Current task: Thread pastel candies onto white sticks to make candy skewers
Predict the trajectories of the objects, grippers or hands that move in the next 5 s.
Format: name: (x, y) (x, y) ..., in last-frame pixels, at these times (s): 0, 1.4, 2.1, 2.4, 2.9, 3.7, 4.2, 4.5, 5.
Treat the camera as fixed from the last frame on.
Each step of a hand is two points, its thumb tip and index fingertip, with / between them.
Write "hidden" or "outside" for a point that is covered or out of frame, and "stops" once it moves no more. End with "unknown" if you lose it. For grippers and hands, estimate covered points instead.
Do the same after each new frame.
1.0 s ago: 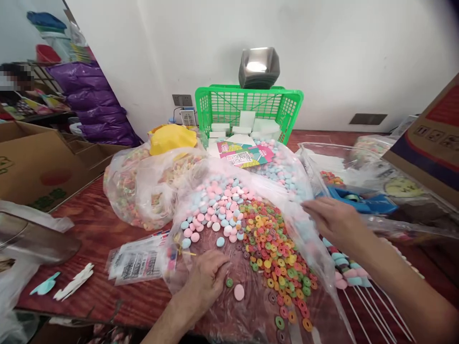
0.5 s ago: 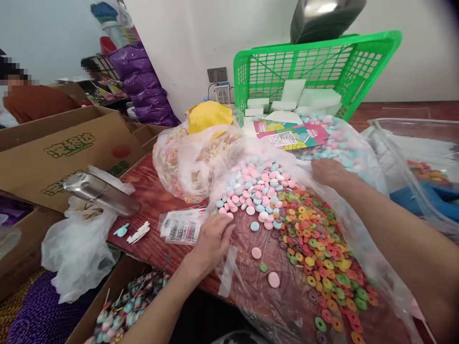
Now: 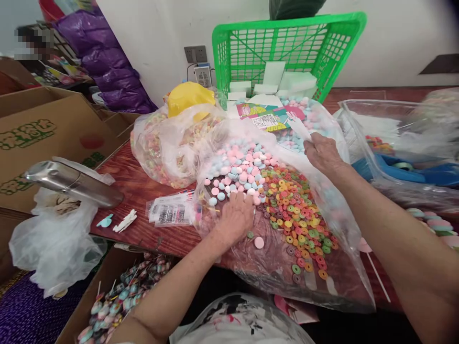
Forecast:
bundle of white sticks: hidden (281, 227) (301, 243) (297, 246) (299, 230) (290, 247) (308, 257) (315, 258) (336, 266)
white skewer stick: hidden (268, 227) (275, 244) (274, 245) (274, 230) (263, 244) (276, 249) (287, 254) (300, 253)
pink candy: hidden (251, 208) (263, 220) (263, 221) (277, 235) (270, 251) (283, 259) (290, 258) (301, 258)
pink candy: hidden hidden hidden hidden hidden (254, 227) (268, 230) (287, 238) (299, 237)
left hand: (249, 206)/(248, 203) (255, 212)/(253, 201) (269, 224)/(266, 217) (270, 224)/(266, 216) (260, 235)/(266, 225) (256, 227)/(255, 220) (268, 229)/(269, 222) (288, 242)/(294, 238) (296, 234)/(301, 231)

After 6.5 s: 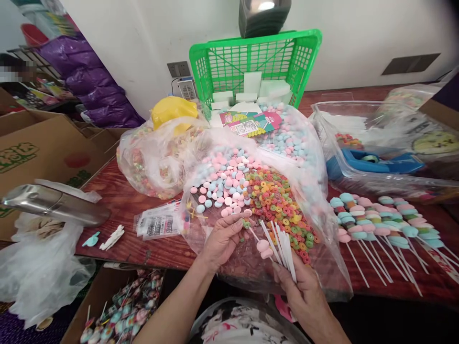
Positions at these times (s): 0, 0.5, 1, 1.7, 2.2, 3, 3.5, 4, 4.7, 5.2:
bundle of white sticks: (283, 247) (286, 244) (333, 262) (300, 263) (271, 246) (277, 239) (283, 242) (281, 245) (327, 250) (327, 262)
white skewer stick: (262, 245) (266, 240) (288, 234) (268, 246) (250, 240) (259, 236) (265, 241) (265, 243) (298, 240) (289, 247)
pink candy: (266, 253) (269, 248) (289, 238) (270, 250) (256, 246) (263, 241) (268, 245) (268, 248) (302, 249) (295, 257)
pink candy: (263, 246) (268, 242) (288, 234) (268, 246) (252, 241) (260, 236) (265, 240) (265, 242) (300, 243) (292, 251)
orange candy ring: (246, 225) (263, 237) (287, 227) (266, 243) (246, 235) (254, 229) hidden hidden (296, 236) (287, 244)
pink candy: hidden hidden hidden hidden (231, 224) (249, 215) (248, 216) (253, 230) (291, 228) (281, 235)
left hand: (247, 223)/(250, 215) (263, 239)/(268, 232) (249, 244)/(257, 237) (230, 223)/(234, 223) (236, 227)/(232, 216) (246, 227)/(258, 223) (250, 236)/(266, 226) (247, 251)/(258, 231) (265, 289)/(264, 296) (266, 260)/(271, 257)
right hand: (276, 264)/(268, 258) (276, 260)/(270, 256) (288, 254)/(285, 255) (275, 256)/(269, 261) (271, 260)/(259, 252) (276, 256)/(264, 249) (280, 258)/(269, 254) (279, 259)/(270, 258) (310, 264)/(315, 281) (305, 274)/(312, 294)

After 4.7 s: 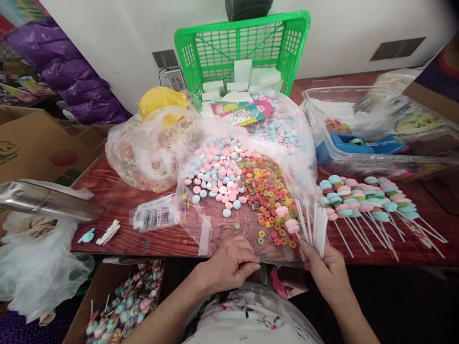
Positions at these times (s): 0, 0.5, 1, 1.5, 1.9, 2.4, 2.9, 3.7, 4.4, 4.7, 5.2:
bundle of white sticks: (316, 227) (315, 238) (307, 245) (288, 244) (289, 244) (280, 238) (283, 237) (296, 232) (279, 240) (277, 242) (261, 238)
white skewer stick: (289, 222) (281, 228) (270, 235) (262, 232) (262, 233) (255, 230) (259, 235) (273, 228) (258, 240) (259, 239) (249, 233)
pink candy: (293, 229) (286, 236) (278, 244) (268, 240) (269, 241) (260, 238) (264, 243) (279, 238) (266, 248) (266, 249) (253, 242)
pink candy: (291, 224) (283, 232) (274, 239) (265, 236) (266, 236) (258, 233) (261, 238) (276, 233) (262, 243) (263, 244) (251, 237)
orange candy ring: (288, 218) (279, 225) (270, 234) (260, 229) (261, 230) (254, 228) (260, 228) (272, 228) (258, 239) (259, 239) (248, 232)
pink candy: (283, 211) (273, 218) (263, 226) (254, 223) (254, 225) (249, 221) (253, 230) (267, 222) (252, 233) (253, 234) (245, 226)
yellow-green candy ring: hidden hidden (246, 213) (243, 211) (246, 214) (242, 213) (251, 213) (264, 215) (247, 226) (248, 226) (244, 220)
left hand: (259, 267)/(259, 273) (260, 242)/(265, 239) (251, 217)/(250, 213) (246, 215)/(243, 209) (247, 218)/(245, 212) (242, 205)/(250, 210) (250, 221)/(259, 225) (227, 206)/(227, 211) (239, 219)/(234, 206) (243, 221)/(238, 208) (242, 217)/(246, 210)
right hand: (300, 242)/(305, 256) (295, 250)/(302, 267) (288, 257)/(294, 275) (279, 259)/(273, 253) (282, 259)/(277, 262) (268, 250)/(268, 265) (264, 253)/(261, 258) (281, 246)/(276, 246) (271, 256)/(265, 257) (273, 257)/(264, 246) (264, 252)/(254, 244)

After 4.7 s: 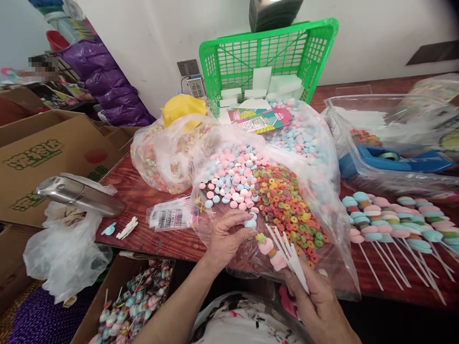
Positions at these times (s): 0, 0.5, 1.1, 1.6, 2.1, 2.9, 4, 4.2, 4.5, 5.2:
bundle of white sticks: (293, 259) (275, 253) (280, 245) (409, 230) (392, 270) (323, 245) (287, 245) (297, 245) (295, 250) (284, 250)
white skewer stick: (273, 253) (262, 245) (266, 239) hidden hidden hidden hidden hidden hidden hidden
pink candy: (280, 265) (266, 256) (271, 251) hidden hidden hidden hidden hidden hidden hidden
pink candy: (277, 259) (264, 250) (269, 246) hidden hidden hidden hidden hidden hidden hidden
orange candy ring: (273, 253) (261, 244) hidden hidden hidden hidden hidden hidden hidden hidden
pink candy: (266, 247) (259, 237) (264, 234) hidden hidden hidden hidden hidden hidden hidden
yellow-green candy ring: (261, 238) (257, 231) (263, 227) hidden hidden hidden hidden hidden hidden hidden
blue candy: (250, 223) (255, 217) (260, 217) hidden hidden hidden hidden hidden hidden hidden
left hand: (257, 233)/(253, 218) (257, 229)/(262, 222) (259, 224)/(260, 214) (272, 219)/(273, 203) (245, 221)/(250, 221) (250, 221)/(258, 219) (251, 219)/(250, 209) (249, 219)/(247, 210) (250, 225)/(249, 214) (255, 227)/(260, 212)
right hand: (288, 276)/(278, 262) (278, 268)/(267, 257) (289, 266)/(279, 245) (406, 246)/(395, 244) (335, 252)/(323, 257) (292, 242)/(286, 245) (280, 257)/(289, 280) (281, 255)/(283, 270) (282, 263)/(280, 270) (279, 264)/(273, 256)

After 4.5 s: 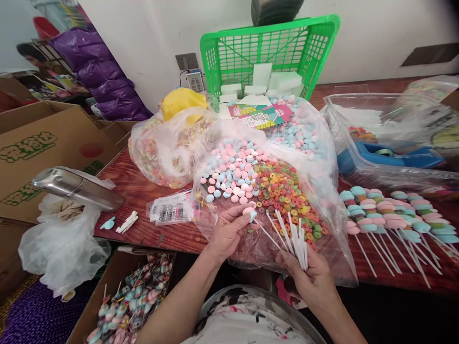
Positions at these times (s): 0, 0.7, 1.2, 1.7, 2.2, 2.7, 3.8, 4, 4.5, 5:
bundle of white sticks: (296, 240) (285, 241) (312, 249) (349, 245) (336, 254) (331, 253) (297, 258) (286, 250) (297, 236) (321, 236)
white skewer stick: (268, 235) (268, 235) (277, 238) (316, 235) (311, 241) (307, 242) (278, 245) (273, 240) (266, 229) (289, 225)
blue candy: (252, 217) (258, 212) (265, 222) (320, 243) (315, 250) (311, 250) (283, 253) (281, 249) (275, 238) (294, 235)
pink candy: (248, 212) (256, 208) (287, 222) (318, 236) (313, 243) (309, 243) (280, 246) (282, 243) (287, 237) (292, 230)
orange candy ring: hidden hidden hidden hidden hidden hidden (260, 223) (266, 224) (279, 225) (291, 226)
left hand: (254, 216)/(252, 206) (258, 219)/(263, 204) (261, 230)/(271, 216) (279, 227)/(283, 227) (266, 228)/(273, 226) (278, 229)/(280, 231) (261, 226)/(263, 222) (261, 229)/(267, 226) (277, 234)/(275, 228) (253, 207)/(252, 209)
right hand: (284, 253)/(281, 259) (280, 254)/(274, 247) (286, 254)/(285, 265) (324, 253)/(325, 264) (323, 261)/(321, 270) (319, 262)/(318, 269) (298, 270)/(286, 256) (295, 264)/(283, 249) (282, 248)/(274, 236) (299, 241)/(297, 247)

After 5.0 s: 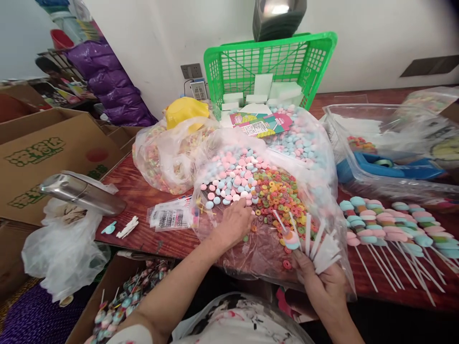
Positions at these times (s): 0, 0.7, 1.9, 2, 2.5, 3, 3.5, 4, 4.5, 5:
bundle of white sticks: (319, 246) (307, 243) (284, 247) (284, 248) (285, 247) (285, 249) (304, 252) (306, 245) (324, 246) (300, 250)
white skewer stick: (287, 234) (283, 236) (270, 236) (268, 235) (269, 236) (268, 240) (277, 240) (279, 238) (294, 237) (280, 241)
blue candy: (292, 245) (288, 245) (276, 246) (276, 246) (276, 247) (271, 248) (281, 249) (284, 248) (298, 249) (287, 253)
pink candy: (290, 239) (286, 239) hidden hidden hidden (269, 243) (279, 244) (282, 243) (297, 242) (284, 248)
orange candy ring: (289, 235) (284, 236) (271, 238) (271, 240) (271, 239) (267, 238) (276, 239) (285, 239) (294, 238) (281, 243)
pink candy: hidden hidden (252, 215) (254, 215) (257, 218) (257, 218) (268, 221) (279, 234) (290, 229) (275, 235)
left hand: (252, 214)/(251, 216) (243, 208)/(249, 203) (255, 218)/(252, 208) (257, 220)/(254, 209) (258, 226)/(263, 217) (260, 223)/(259, 213) (265, 219)/(267, 213) (280, 240)/(285, 236) (259, 211)/(259, 215) (263, 221)/(256, 218)
right hand: (296, 251)/(295, 256) (295, 254)/(291, 257) (291, 260)/(280, 251) (293, 261)/(280, 251) (291, 265)/(280, 252) (283, 264)/(275, 249) (288, 261)/(283, 254) (288, 254)/(284, 256) (306, 254)/(302, 259) (297, 262)/(291, 263)

